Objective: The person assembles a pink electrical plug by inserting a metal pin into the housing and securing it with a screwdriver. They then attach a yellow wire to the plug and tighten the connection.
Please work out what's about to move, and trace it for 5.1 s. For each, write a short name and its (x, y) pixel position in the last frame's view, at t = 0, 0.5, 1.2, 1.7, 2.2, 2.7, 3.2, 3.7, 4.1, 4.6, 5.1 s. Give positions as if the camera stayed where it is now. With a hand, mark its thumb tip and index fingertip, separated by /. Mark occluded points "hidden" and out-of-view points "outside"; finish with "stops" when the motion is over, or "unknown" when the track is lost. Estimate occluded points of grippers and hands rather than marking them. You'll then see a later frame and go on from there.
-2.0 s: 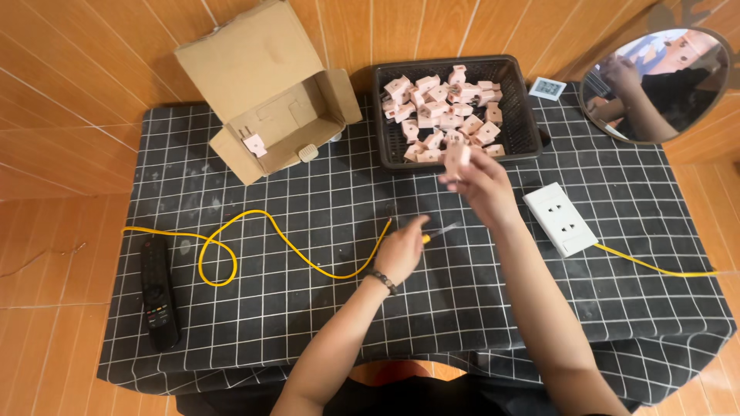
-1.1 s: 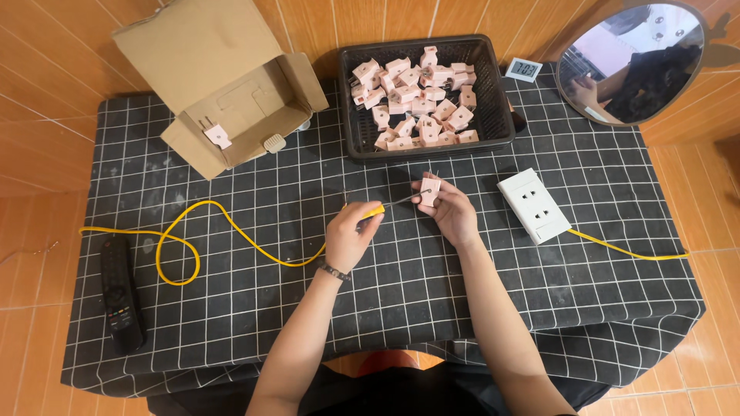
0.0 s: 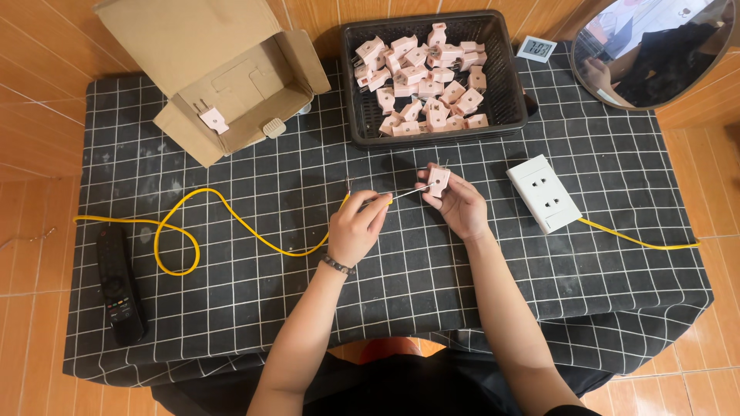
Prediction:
left hand: (382, 205)/(390, 197) (384, 207)/(390, 197) (380, 205)/(386, 194) (385, 213)/(397, 208) (383, 212)/(395, 205) (378, 202)/(383, 194) (375, 205)/(383, 194) (369, 202)/(376, 192) (367, 199)/(375, 183) (358, 191)/(369, 195) (367, 198)/(373, 187)
right hand: (450, 179)/(429, 163) (444, 182)/(431, 163) (452, 179)/(434, 164) (456, 180)/(433, 167) (453, 179)/(434, 166) (441, 182)/(437, 166) (439, 184)/(440, 163) (434, 187)/(436, 165) (431, 190)/(434, 167) stops

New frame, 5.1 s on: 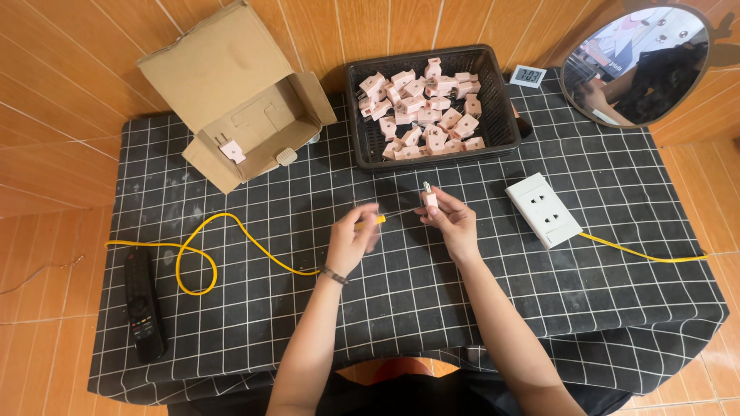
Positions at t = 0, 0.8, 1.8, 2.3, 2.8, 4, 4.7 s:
left hand: (371, 215)/(377, 205) (373, 211)/(380, 207) (380, 221)/(386, 209) (366, 208)/(378, 216) (369, 211)/(378, 214) (380, 214)/(379, 208) (387, 215)/(385, 208)

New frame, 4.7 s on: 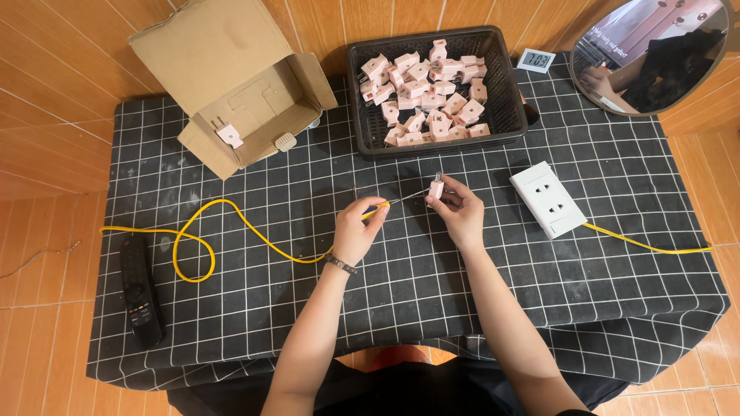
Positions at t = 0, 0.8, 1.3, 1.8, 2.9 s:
pink plug housing: (436, 190) (453, 182) (471, 189) (491, 183) (491, 183)
right hand: (424, 195)/(441, 173) (443, 185)/(453, 169) (461, 181)/(465, 170) (545, 352)/(546, 319) (527, 370)/(527, 358)

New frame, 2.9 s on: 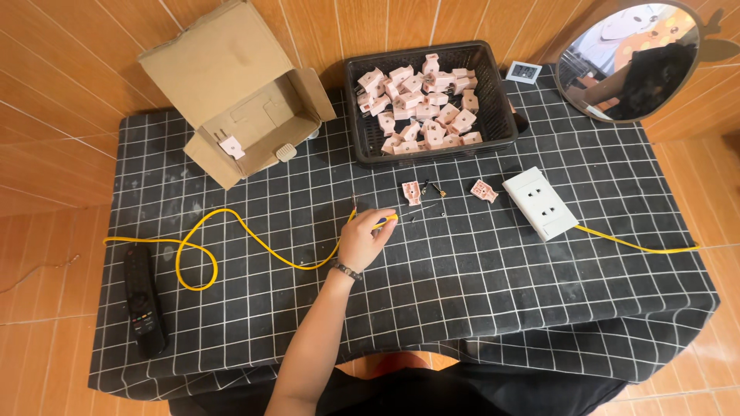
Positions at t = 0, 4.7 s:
right hand: (525, 373)/(525, 361) outside

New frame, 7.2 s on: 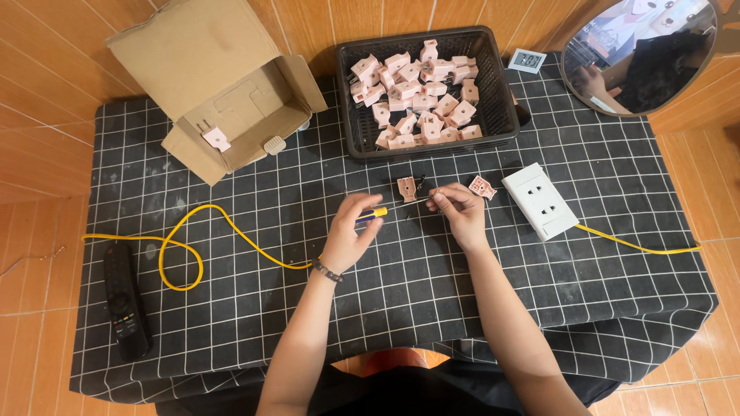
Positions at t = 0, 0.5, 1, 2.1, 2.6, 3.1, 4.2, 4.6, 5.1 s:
metal plug pin: (430, 199) (430, 201) (430, 201) (447, 186) hidden hidden hidden hidden hidden
metal plug pin: (421, 183) (421, 183) (421, 183) (421, 183) (421, 188) (438, 188) (430, 199) stops
left hand: (378, 218)/(380, 197) (376, 216)/(383, 208) (370, 209)/(376, 205) (368, 204)/(368, 197) (372, 206)/(371, 201) (373, 208)/(374, 204) (380, 216)/(381, 207) stops
right hand: (434, 192)/(429, 190) (433, 192)/(429, 191) (430, 192)/(427, 191) (443, 186)/(448, 182) (425, 194)/(422, 183) (442, 186)/(443, 183) (436, 193)/(431, 185) (433, 194)/(429, 189) (428, 197)/(426, 193)

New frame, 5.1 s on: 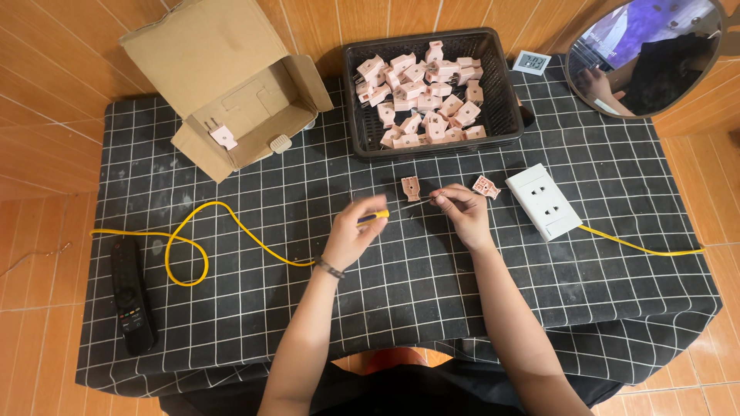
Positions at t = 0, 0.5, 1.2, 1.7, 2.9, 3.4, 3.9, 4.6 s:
metal plug pin: (434, 200) (435, 200) (432, 200) (431, 201) (433, 201) (430, 201) (432, 201) (418, 207)
left hand: (387, 218)/(385, 200) (379, 214)/(387, 205) (379, 215)/(385, 205) (375, 209)/(381, 214) (384, 216)/(387, 204) (376, 207)/(374, 198) (366, 203)/(365, 195) (391, 219)/(398, 210)

